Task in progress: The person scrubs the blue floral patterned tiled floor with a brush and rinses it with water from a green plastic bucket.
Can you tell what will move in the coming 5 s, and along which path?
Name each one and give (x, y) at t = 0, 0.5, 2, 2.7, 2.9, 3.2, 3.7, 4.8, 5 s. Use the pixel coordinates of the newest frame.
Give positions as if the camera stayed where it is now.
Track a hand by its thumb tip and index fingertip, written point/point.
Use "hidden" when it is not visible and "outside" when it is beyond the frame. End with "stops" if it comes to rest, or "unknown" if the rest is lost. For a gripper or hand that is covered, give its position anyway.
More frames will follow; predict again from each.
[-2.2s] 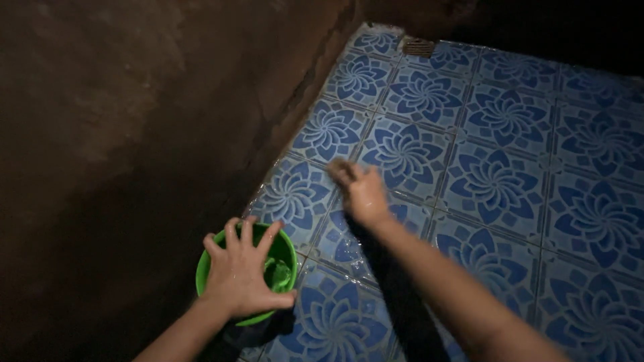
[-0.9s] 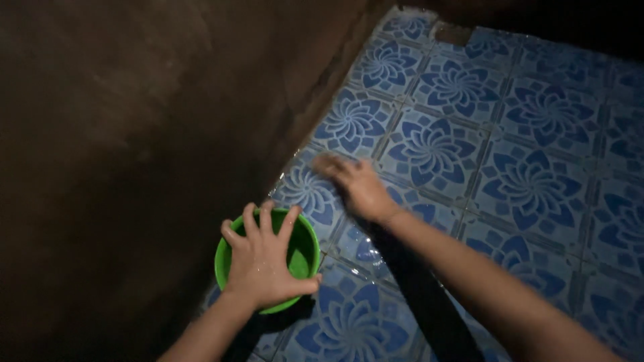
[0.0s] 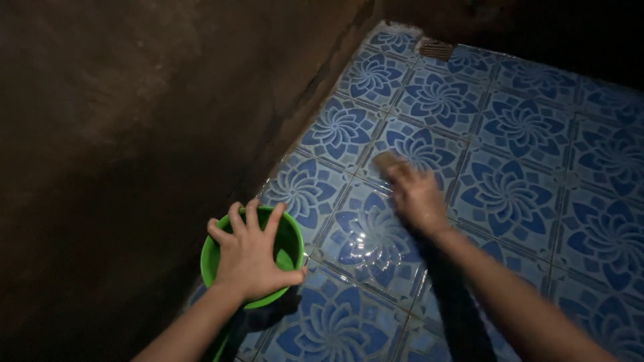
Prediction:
green plastic water dipper with handle: (253, 257) (258, 255) (334, 225) (389, 254) (389, 252) (396, 248) (446, 258) (474, 273) (508, 277)
wooden scrub brush: (390, 167) (303, 188) outside (464, 309) outside outside outside outside (533, 359)
left hand: (301, 276)/(278, 206) (304, 276)/(281, 206) (351, 224)/(319, 169) (394, 234)/(364, 174) (395, 232)/(365, 175) (399, 230)/(369, 173) (431, 240)/(407, 181) (449, 257)/(431, 194) (466, 256)/(450, 192)
right hand: (397, 189)/(391, 168) (335, 201)/(308, 184) outside (490, 340)/(467, 302) (641, 361)/outside outside outside outside outside/(536, 357)

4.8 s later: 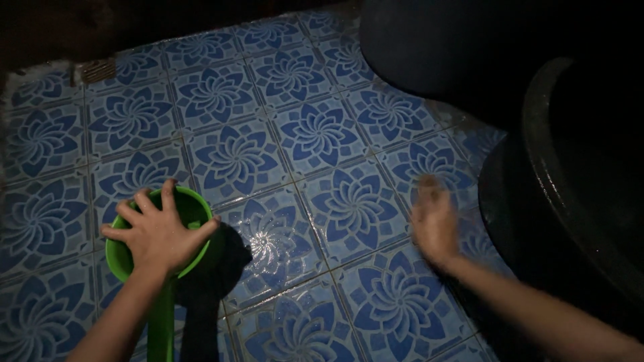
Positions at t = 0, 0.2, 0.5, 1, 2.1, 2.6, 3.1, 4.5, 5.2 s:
green plastic water dipper with handle: (161, 238) (161, 228) (160, 234) (160, 234) (18, 288) outside outside outside outside
wooden scrub brush: (429, 192) (302, 248) (315, 208) (355, 181) (234, 215) (276, 163) (249, 196) (220, 179) (209, 159)
left hand: (216, 223)/(168, 183) (221, 214)/(173, 173) (202, 209)/(175, 200) (214, 195)/(213, 212) (114, 247)/(54, 219) (79, 269)/(10, 234) (86, 290)/(18, 244) (56, 288)/outside (57, 287)/outside
right hand: (413, 207)/(420, 188) (319, 267)/(300, 245) (328, 233)/(316, 207) (357, 202)/(356, 178) (252, 237)/(236, 220) (275, 185)/(271, 166) (267, 211)/(250, 193) (216, 200)/(221, 186) (210, 181)/(202, 158)

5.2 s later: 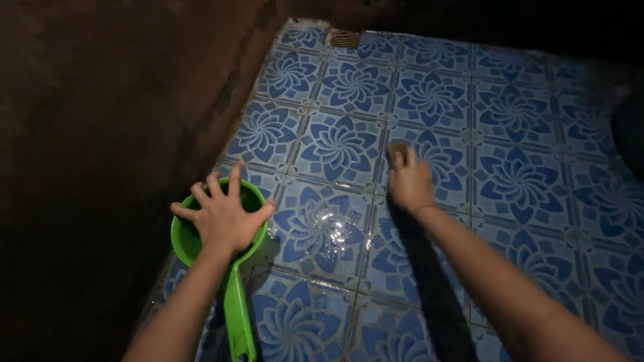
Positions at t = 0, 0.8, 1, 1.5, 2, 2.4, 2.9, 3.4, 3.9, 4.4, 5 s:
green plastic water dipper with handle: (219, 225) (215, 222) (217, 220) (235, 220) (233, 237) (228, 251) (234, 251) (236, 248) (233, 242) (330, 260) (415, 324)
wooden scrub brush: (399, 156) (378, 183) (331, 181) (347, 163) (361, 180) (379, 203) (422, 219) (433, 283) (500, 264) (557, 335) outside
left hand: (271, 205)/(236, 164) (267, 201)/(231, 160) (271, 203)/(224, 164) (289, 225)/(248, 176) (287, 238)/(253, 185) (283, 249)/(260, 194) (293, 238)/(258, 184) (296, 229)/(256, 174) (288, 216)/(247, 168) (388, 247)/(358, 187) (471, 338)/(450, 261)
right hand: (390, 175)/(392, 153) (384, 204)/(374, 179) (349, 199)/(334, 179) (358, 185)/(351, 163) (372, 202)/(363, 178) (393, 223)/(384, 200) (437, 249)/(431, 218) (457, 304)/(448, 277) (529, 289)/(517, 261) outside/(572, 329) outside

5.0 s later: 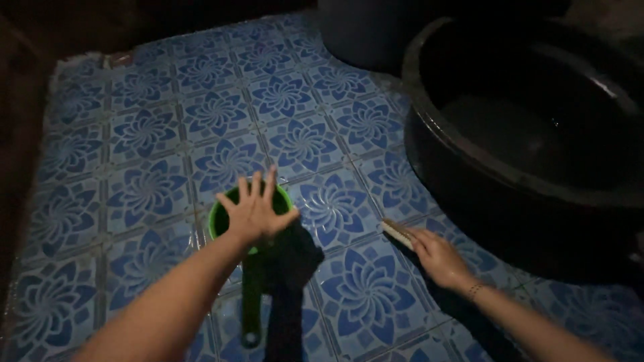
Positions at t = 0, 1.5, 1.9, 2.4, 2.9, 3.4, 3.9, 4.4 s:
green plastic water dipper with handle: (252, 219) (273, 298) (273, 298) (270, 301) (169, 327) (168, 325) (217, 284) (225, 268)
wooden scrub brush: (399, 234) (420, 215) (422, 215) (319, 259) (329, 214) (408, 189) (360, 218) (445, 206)
left hand: (300, 212)/(271, 170) (296, 292)/(263, 311) (305, 261)/(308, 273) (328, 277)/(278, 238) (222, 274)/(171, 257) (239, 308)/(174, 253) (272, 270)/(216, 227) (280, 260)/(228, 215)
right hand: (415, 239)/(410, 230) (422, 232)/(423, 209) (422, 233)/(424, 211) (328, 266)/(333, 260) (327, 218)/(332, 220) (406, 194)/(412, 194) (363, 231)/(364, 212) (431, 219)/(440, 199)

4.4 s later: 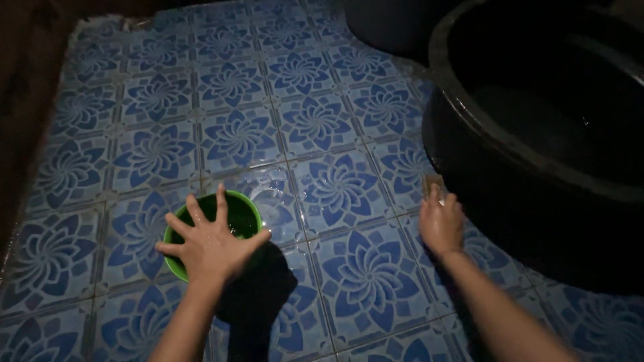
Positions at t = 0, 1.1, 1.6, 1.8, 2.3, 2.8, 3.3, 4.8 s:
green plastic water dipper with handle: (213, 238) (214, 222) (221, 220) (221, 219) (101, 293) (87, 326) (77, 304) (72, 314)
wooden scrub brush: (434, 191) (288, 181) (419, 147) (342, 164) (351, 179) (215, 221) (300, 193) (200, 198)
left hand: (267, 234)/(218, 187) (268, 210)/(214, 172) (271, 209)/(219, 169) (271, 211)/(221, 170) (166, 268)/(97, 235) (150, 312)/(95, 262) (140, 293)/(79, 244) (136, 305)/(78, 248)
right hand: (419, 204)/(429, 184) (301, 191)/(296, 177) (408, 156)/(416, 147) (341, 170)/(341, 165) (352, 191)/(346, 175) (226, 235)/(218, 217) (289, 212)/(294, 189) (211, 210)/(204, 195)

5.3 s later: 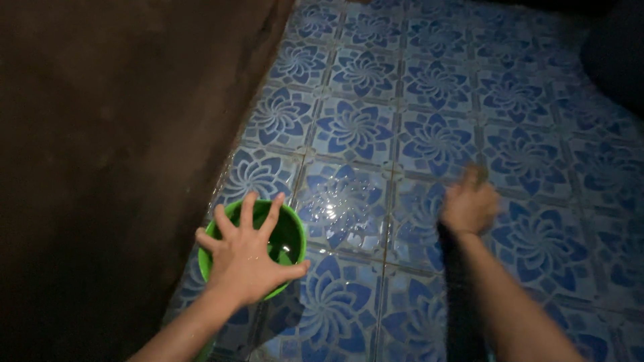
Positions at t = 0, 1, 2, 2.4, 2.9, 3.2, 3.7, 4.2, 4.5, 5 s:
green plastic water dipper with handle: (253, 249) (245, 251) (240, 253) (243, 261) stops
wooden scrub brush: (474, 178) (445, 217) (452, 224) (338, 246) (343, 248) (344, 239) (397, 227) (353, 231) (400, 209) (404, 231)
left hand: (304, 273)/(280, 197) (296, 271)/(269, 197) (290, 269)/(261, 201) (292, 285)/(272, 211) (295, 288)/(276, 213) stops
right hand: (449, 186)/(471, 170) (428, 225)/(446, 220) (434, 239)/(452, 216) (336, 267)/(344, 237) (329, 268)/(330, 235) (328, 262)/(331, 228) (375, 243)/(386, 211) (342, 248)/(344, 215) (389, 225)/(391, 194) (382, 245)/(396, 215)

